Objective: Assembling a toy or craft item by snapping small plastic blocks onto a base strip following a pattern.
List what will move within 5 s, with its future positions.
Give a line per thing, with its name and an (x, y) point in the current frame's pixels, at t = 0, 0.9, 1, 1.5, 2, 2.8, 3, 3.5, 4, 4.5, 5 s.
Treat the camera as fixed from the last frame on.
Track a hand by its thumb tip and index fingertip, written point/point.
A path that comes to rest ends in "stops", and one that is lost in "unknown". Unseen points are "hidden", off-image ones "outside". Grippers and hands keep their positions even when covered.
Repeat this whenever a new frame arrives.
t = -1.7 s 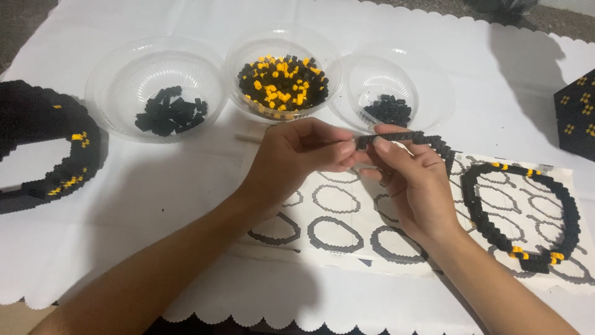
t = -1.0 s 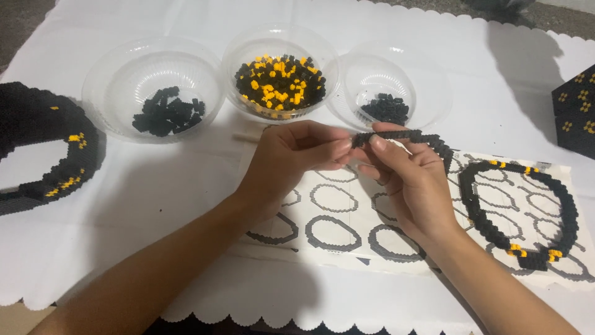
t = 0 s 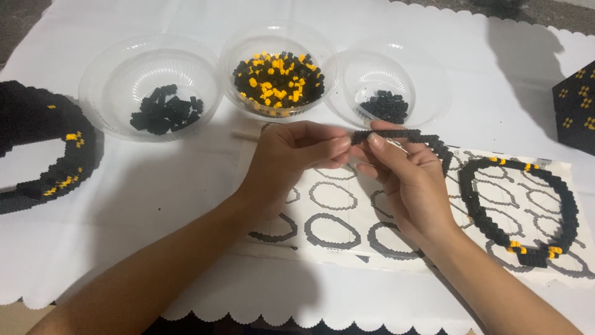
black stepped block strip: (413, 136) (413, 141) (414, 141) (415, 144) (414, 144) (415, 147) (411, 143) (411, 145) (410, 146) (413, 142) (392, 116)
left hand: (345, 145)/(348, 134) (346, 143)/(348, 139) (345, 144)/(347, 140) (344, 145)/(349, 141) (346, 146)/(347, 142) (346, 148)/(344, 145) (347, 146)/(344, 142) (347, 146)/(342, 145) (357, 152)/(351, 140) (359, 160)/(345, 123) (329, 122)/(312, 90)
right hand: (372, 141)/(366, 127) (370, 144)/(365, 133) (371, 144)/(367, 132) (371, 146)/(365, 136) (372, 146)/(363, 146) (373, 148)/(367, 134) (372, 142)/(362, 133) (369, 145)/(360, 139) (364, 146)/(352, 141) (376, 139)/(363, 134) (345, 158)/(348, 127)

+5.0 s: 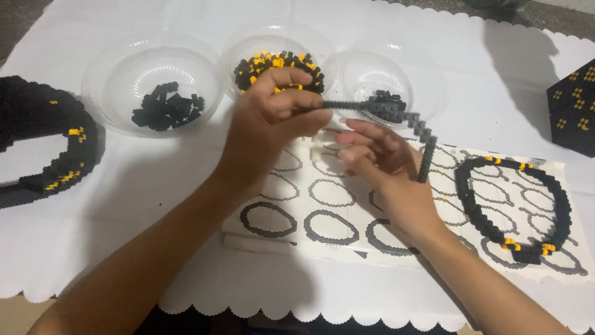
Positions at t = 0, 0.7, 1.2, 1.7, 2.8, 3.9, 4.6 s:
black stepped block strip: (390, 112) (372, 123) (370, 124) (373, 121) (378, 107) (371, 93) (372, 91)
left hand: (329, 118)/(312, 86) (324, 121)/(301, 86) (326, 124)/(306, 91) (330, 128)/(324, 120) (314, 99)/(317, 86) (297, 88)/(308, 91) (297, 89)/(306, 89)
right hand: (344, 154)/(346, 124) (388, 131)/(379, 120) (381, 131)/(381, 123) (384, 129)/(385, 116) (407, 114)/(402, 105) (379, 143)/(375, 129) (374, 147)/(391, 112)

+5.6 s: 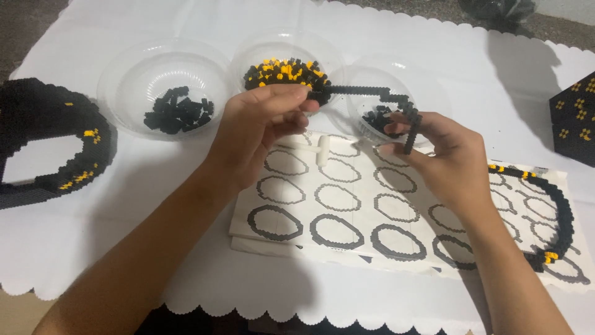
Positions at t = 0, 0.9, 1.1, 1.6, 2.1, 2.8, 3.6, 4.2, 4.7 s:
black stepped block strip: (379, 92) (380, 97) (384, 111) (413, 147) (409, 155) (420, 138) (427, 140) stops
small black block: hidden hidden hidden hidden hidden hidden (319, 111) (322, 112) (332, 127)
left hand: (304, 93)/(311, 96) (306, 97)/(313, 95) (319, 109)/(327, 107) (346, 137)/(350, 143) (375, 173)/(366, 154) (337, 124)/(337, 127) (326, 121)/(329, 103) (327, 122)/(333, 104) (336, 138)/(341, 119)
right hand: (383, 152)/(392, 118) (423, 110)/(429, 97) (440, 109)/(441, 109) (359, 161)/(351, 173) (362, 148)/(348, 152) (395, 129)/(369, 126) (384, 140)/(370, 140) (381, 143)/(369, 136) (376, 147)/(365, 138)

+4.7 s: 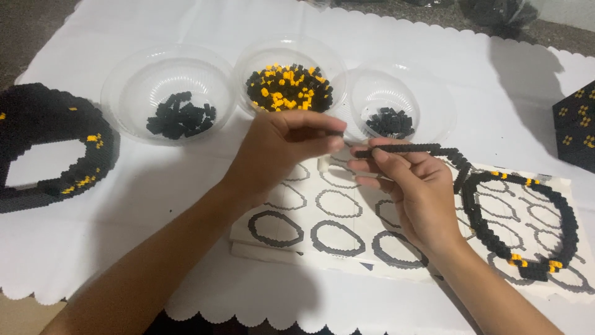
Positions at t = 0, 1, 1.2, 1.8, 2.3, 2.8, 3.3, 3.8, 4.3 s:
small black block: (335, 134) (356, 154) (356, 154) (356, 153) (356, 153) (356, 153) (356, 153) (357, 155) hidden
left hand: (339, 145)/(344, 126) (349, 157)/(343, 150) (349, 157)/(342, 148) (349, 156)/(340, 148) (352, 157)/(339, 148) (350, 155)/(340, 147) (359, 159)/(341, 149) (357, 164)/(346, 155) (354, 157)/(341, 144)
right hand: (379, 154)/(368, 145) (377, 155)/(361, 157) (376, 155)/(362, 157) (376, 154)/(359, 156) (375, 153)/(359, 158) (375, 153)/(360, 155) (375, 154)/(360, 156) (376, 156)/(360, 158) (371, 158)/(356, 159)

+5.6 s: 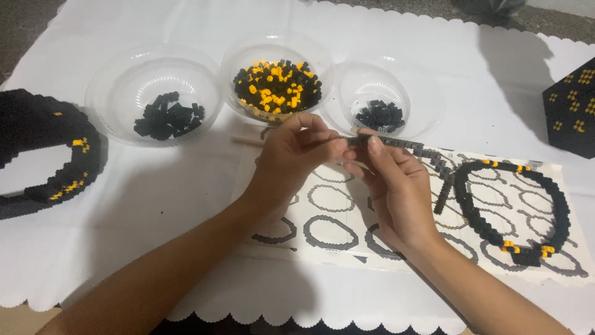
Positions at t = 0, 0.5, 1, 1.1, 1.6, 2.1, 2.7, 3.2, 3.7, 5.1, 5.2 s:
black stepped block strip: (412, 146) (409, 137) (403, 129) (409, 133) (407, 138) (404, 140) (410, 145) (398, 104) (399, 106) (399, 100) (400, 100)
small black block: (352, 141) (349, 134) (344, 128) (348, 132) (347, 143) (343, 146) (340, 141) (329, 118) stops
left hand: (340, 142)/(324, 136) (336, 137)/(318, 129) (334, 132)/(322, 127) (335, 133)/(328, 124) (335, 145)/(338, 129) (331, 150)/(332, 133) (332, 149)/(312, 134) (322, 127)/(310, 113) stops
right hand: (375, 143)/(356, 137) (385, 137)/(368, 132) (373, 141)/(364, 138) (387, 132)/(370, 124) (378, 140)/(362, 150) (382, 140)/(360, 132) (371, 148)/(362, 128) (366, 157)/(381, 121) (357, 163)/(377, 130) (365, 159)/(377, 112) (370, 153)/(373, 117)

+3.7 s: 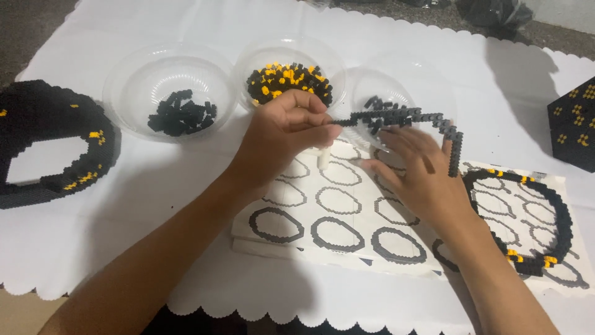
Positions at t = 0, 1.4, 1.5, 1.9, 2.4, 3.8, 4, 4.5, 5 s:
black stepped block strip: (411, 114) (412, 107) (412, 108) (417, 108) (403, 152) (439, 139) stops
small black block: hidden hidden hidden hidden (344, 172) (315, 112) hidden hidden hidden
left hand: (337, 131)/(322, 119) (335, 129)/(321, 117) (335, 130)/(322, 115) (334, 127)/(324, 115) (356, 162)/(354, 145) (328, 122)/(330, 104) (321, 106)/(329, 99) (312, 97)/(328, 96) (318, 113)/(333, 106)
right hand: (364, 168)/(386, 136) (374, 164)/(387, 118) (378, 159)/(383, 123) (386, 147)/(379, 126) (365, 158)/(345, 152) (395, 144)/(384, 150) (394, 144)/(384, 152) (390, 145)/(383, 155) (400, 142)/(381, 151)

